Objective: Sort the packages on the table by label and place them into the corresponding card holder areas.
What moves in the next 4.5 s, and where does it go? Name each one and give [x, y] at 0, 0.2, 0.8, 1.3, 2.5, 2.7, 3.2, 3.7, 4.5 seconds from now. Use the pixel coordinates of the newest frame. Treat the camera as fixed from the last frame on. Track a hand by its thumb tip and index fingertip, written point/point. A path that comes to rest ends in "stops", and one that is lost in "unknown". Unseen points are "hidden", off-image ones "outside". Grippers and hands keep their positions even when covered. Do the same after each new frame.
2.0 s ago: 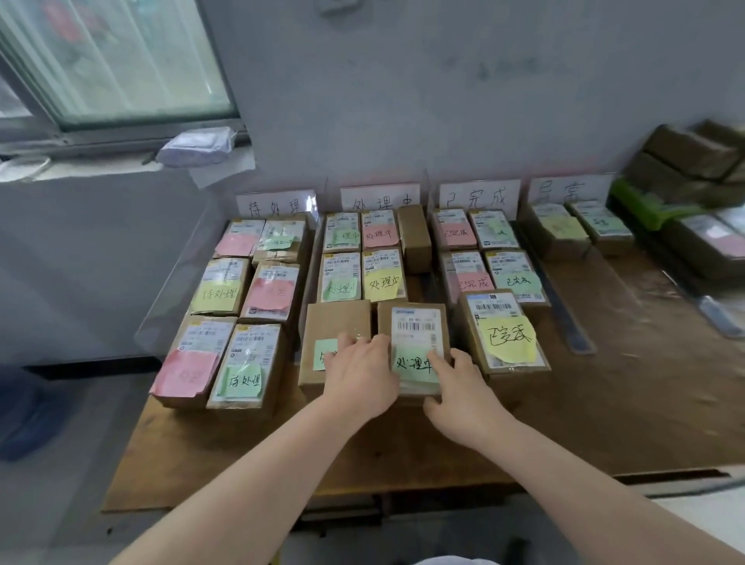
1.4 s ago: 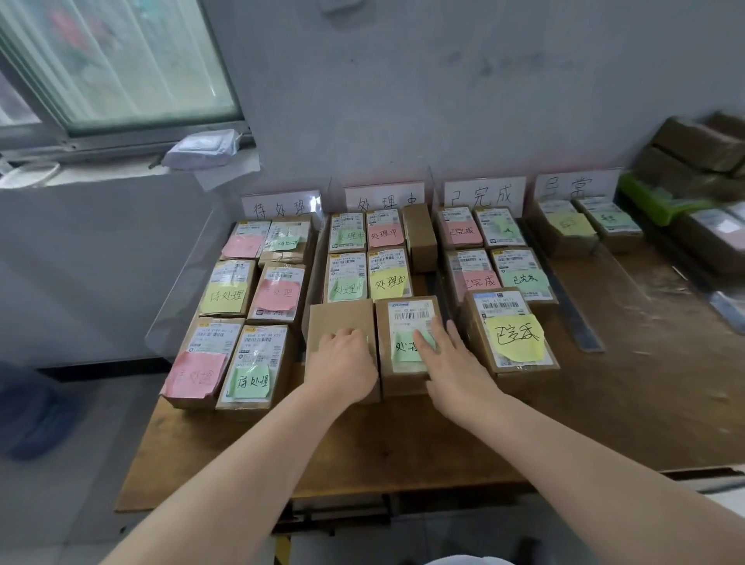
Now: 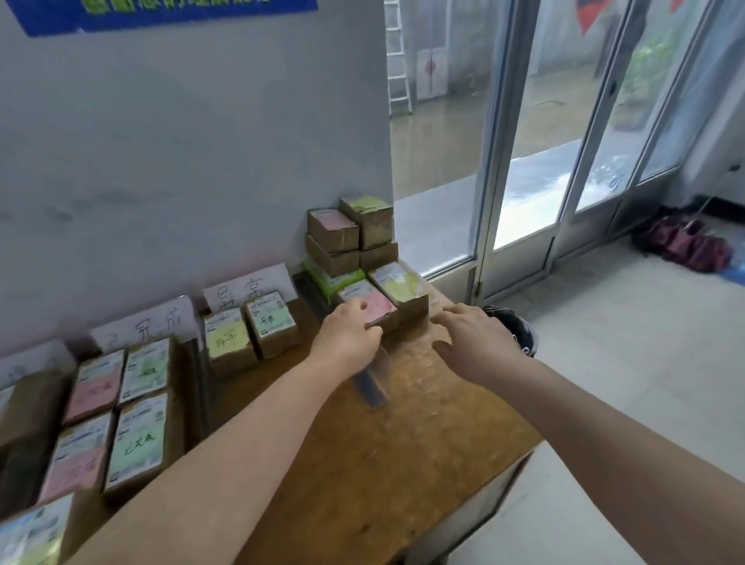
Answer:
box with pink 待处理 note: [333, 230] [333, 230] [333, 230] [333, 226] [276, 290] [222, 352] outside outside outside
box with yellow 已完成 note: [367, 219] [367, 219] [367, 219] [364, 215] [332, 261] [298, 297] [212, 448] [158, 498] [130, 536]
left hand: [378, 324]/[366, 297] [374, 281]/[358, 258] [346, 237]/[318, 224] [354, 234]/[313, 219] [311, 297]/[242, 279] [262, 365]/[170, 356] outside outside outside
right hand: [430, 336]/[428, 310] [423, 292]/[422, 269] [376, 220]/[384, 196] [361, 217]/[375, 194] [353, 277]/[354, 227] [320, 326]/[319, 257] [202, 527]/[218, 411] outside/[153, 466] outside/[73, 526]

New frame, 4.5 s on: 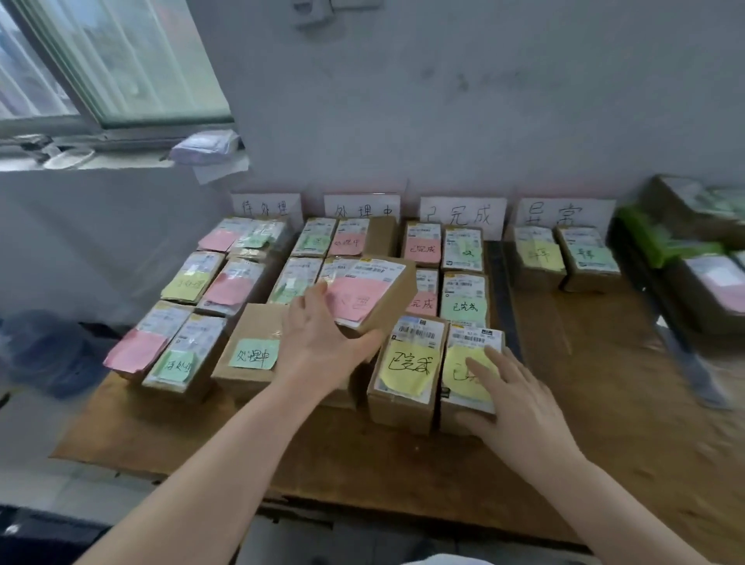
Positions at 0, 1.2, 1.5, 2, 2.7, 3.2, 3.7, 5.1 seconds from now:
box with pink 待处理 note: [365, 296] [225, 306] [225, 306] [194, 259] [186, 243] [183, 252] [183, 252] hidden
left hand: [380, 329]/[324, 276] [239, 352]/[175, 279] [232, 350]/[199, 291] [205, 285]/[160, 255] [197, 258]/[176, 246] [220, 251]/[219, 239] [351, 293]/[356, 278] outside
right hand: [456, 406]/[465, 346] [243, 345]/[255, 298] [235, 344]/[247, 295] [235, 299]/[234, 263] [233, 283]/[236, 251] [236, 292]/[247, 260] [385, 370]/[407, 325] outside

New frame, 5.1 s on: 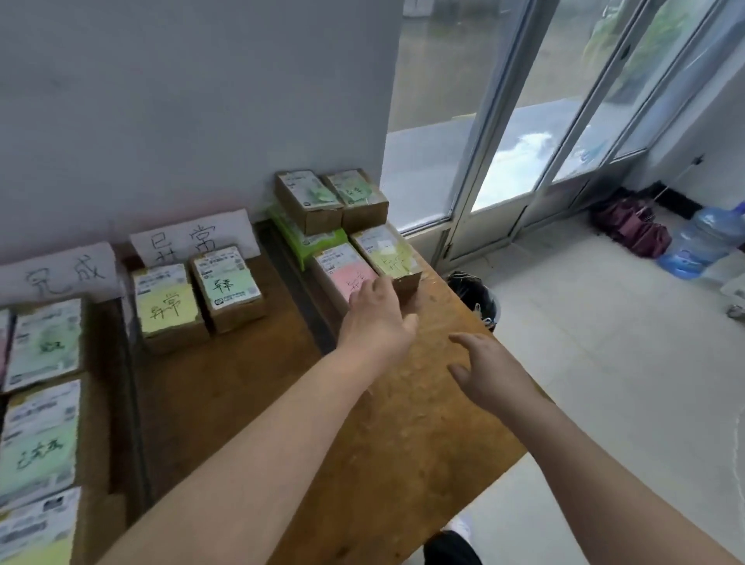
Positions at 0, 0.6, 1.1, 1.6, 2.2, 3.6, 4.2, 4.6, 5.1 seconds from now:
box with pink 异常 note: [347, 276] [344, 274] [323, 291] [319, 294] [365, 260] [193, 365] [182, 375] [186, 382] [186, 382]
box with yellow 异常 note: [388, 257] [380, 252] [406, 265] [427, 262] [435, 240] [282, 331] [254, 350] [242, 342] [242, 342]
left hand: [415, 307]/[394, 275] [395, 272]/[367, 251] [393, 268]/[364, 257] [386, 281]/[351, 271] [416, 261]/[376, 255] [202, 418]/[195, 383] [232, 400]/[230, 363] [309, 289]/[299, 256] [357, 228]/[335, 195]
right hand: [446, 357]/[447, 324] [375, 277]/[378, 249] [423, 280]/[421, 245] [447, 281]/[450, 237] [456, 264]/[456, 222] [276, 382]/[286, 313] [270, 384]/[267, 331] [360, 286]/[355, 250] [383, 229]/[380, 205]

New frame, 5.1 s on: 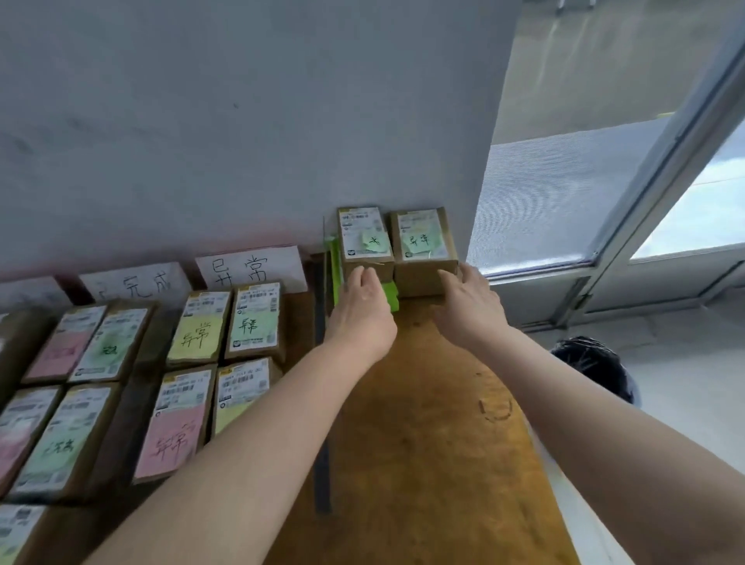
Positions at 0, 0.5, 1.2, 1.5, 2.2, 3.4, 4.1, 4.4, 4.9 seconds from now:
narrow box with green note: [364, 240] [365, 237] [364, 234] [349, 223] [100, 449] outside outside stops
wide box with green 异常 note: [423, 248] [423, 235] [448, 241] [443, 242] [243, 393] [267, 533] [261, 536] stops
left hand: [385, 304]/[370, 256] [377, 269]/[351, 225] [398, 248]/[351, 230] [383, 245]/[333, 227] [115, 511]/[21, 470] outside/[133, 563] [150, 547]/[157, 481] [277, 402]/[279, 357] [389, 300]/[370, 276]
right hand: [433, 303]/[443, 268] [396, 272]/[424, 228] [433, 278]/[463, 230] [426, 288]/[460, 231] [189, 539]/[245, 394] outside outside/[267, 482] [364, 428]/[381, 366] [450, 327]/[453, 292]

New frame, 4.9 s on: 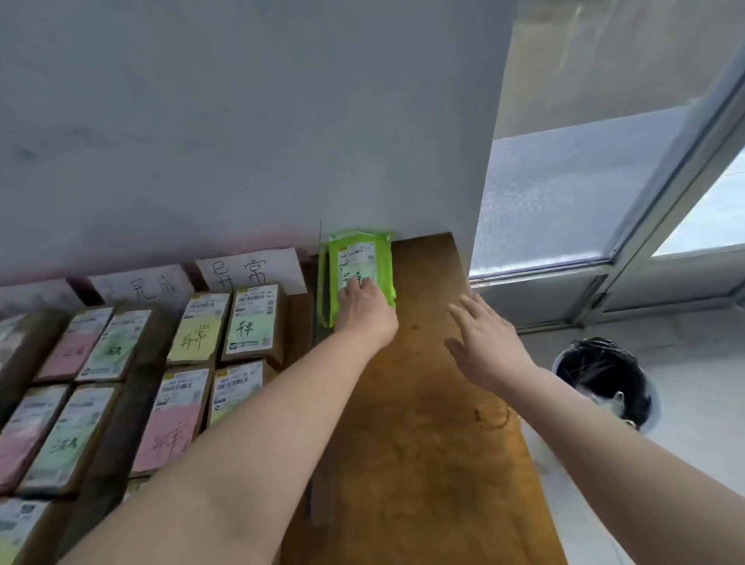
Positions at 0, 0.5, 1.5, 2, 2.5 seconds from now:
bright green mailer pouch: [361, 274] [365, 277] [371, 250] [208, 389] [168, 449]
left hand: [384, 305]/[366, 280] [382, 279]/[360, 269] [369, 267]/[340, 260] [151, 424]/[138, 390] [88, 531]/[121, 508]
right hand: [444, 334]/[450, 297] [434, 304]/[425, 276] [410, 280]/[405, 246] [196, 446]/[197, 401] [159, 524]/[146, 486]

